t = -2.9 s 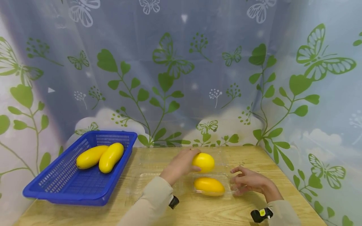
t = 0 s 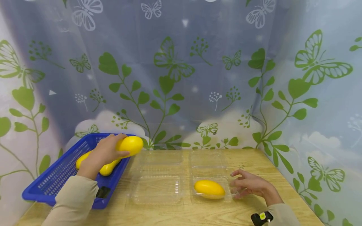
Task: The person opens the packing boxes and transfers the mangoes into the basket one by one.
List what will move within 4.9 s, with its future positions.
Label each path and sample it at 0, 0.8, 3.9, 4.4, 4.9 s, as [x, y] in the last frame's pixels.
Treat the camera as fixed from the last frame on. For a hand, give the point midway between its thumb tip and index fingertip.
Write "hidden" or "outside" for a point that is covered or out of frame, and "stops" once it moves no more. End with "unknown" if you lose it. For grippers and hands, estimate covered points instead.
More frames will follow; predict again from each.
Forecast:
large yellow mango: [128, 146] [106, 146] hidden hidden [81, 174]
left hand: [132, 144] [109, 144] unknown

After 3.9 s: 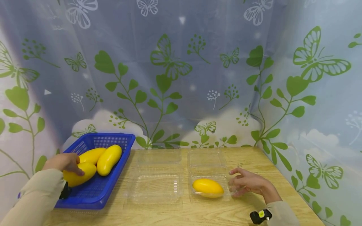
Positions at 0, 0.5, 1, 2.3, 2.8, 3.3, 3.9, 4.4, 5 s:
large yellow mango: hidden hidden [79, 174] [77, 179] [72, 180] stops

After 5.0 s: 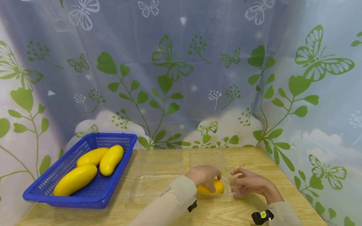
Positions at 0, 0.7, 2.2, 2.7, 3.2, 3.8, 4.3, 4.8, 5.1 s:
orange-yellow mango: [210, 187] [210, 187] [209, 186] [210, 184] [209, 183] [203, 179] [196, 174] [188, 173] [181, 172]
left hand: [215, 181] [217, 183] [219, 182] [220, 180] [218, 179] [212, 174] [205, 170] [197, 168] [191, 167]

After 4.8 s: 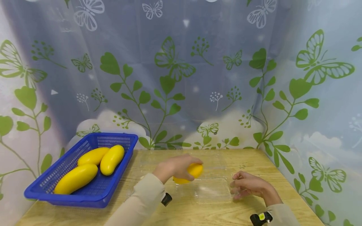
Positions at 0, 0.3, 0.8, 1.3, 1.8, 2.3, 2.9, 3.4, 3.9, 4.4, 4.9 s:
orange-yellow mango: [188, 173] [182, 172] [173, 170] [164, 166] [153, 164] [143, 163] [128, 162] [118, 162] [112, 162] [107, 163] [105, 164]
left hand: [198, 169] [192, 167] [183, 164] [175, 161] [165, 159] [155, 157] [142, 157] [133, 156] [127, 156] [123, 157] [119, 158]

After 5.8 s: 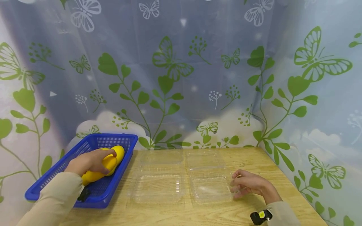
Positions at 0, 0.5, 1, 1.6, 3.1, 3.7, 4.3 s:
orange-yellow mango: [102, 168] [101, 169] [101, 171] [102, 174] [101, 185] stops
left hand: [116, 162] [116, 164] [115, 166] [115, 170] [114, 168] [119, 166] [119, 161]

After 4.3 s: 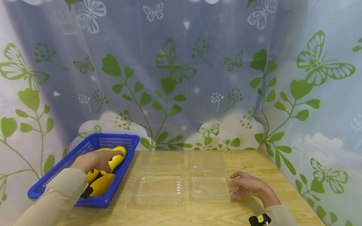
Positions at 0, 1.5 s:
left hand: [121, 161] [148, 152]
right hand: [227, 177] [231, 165]

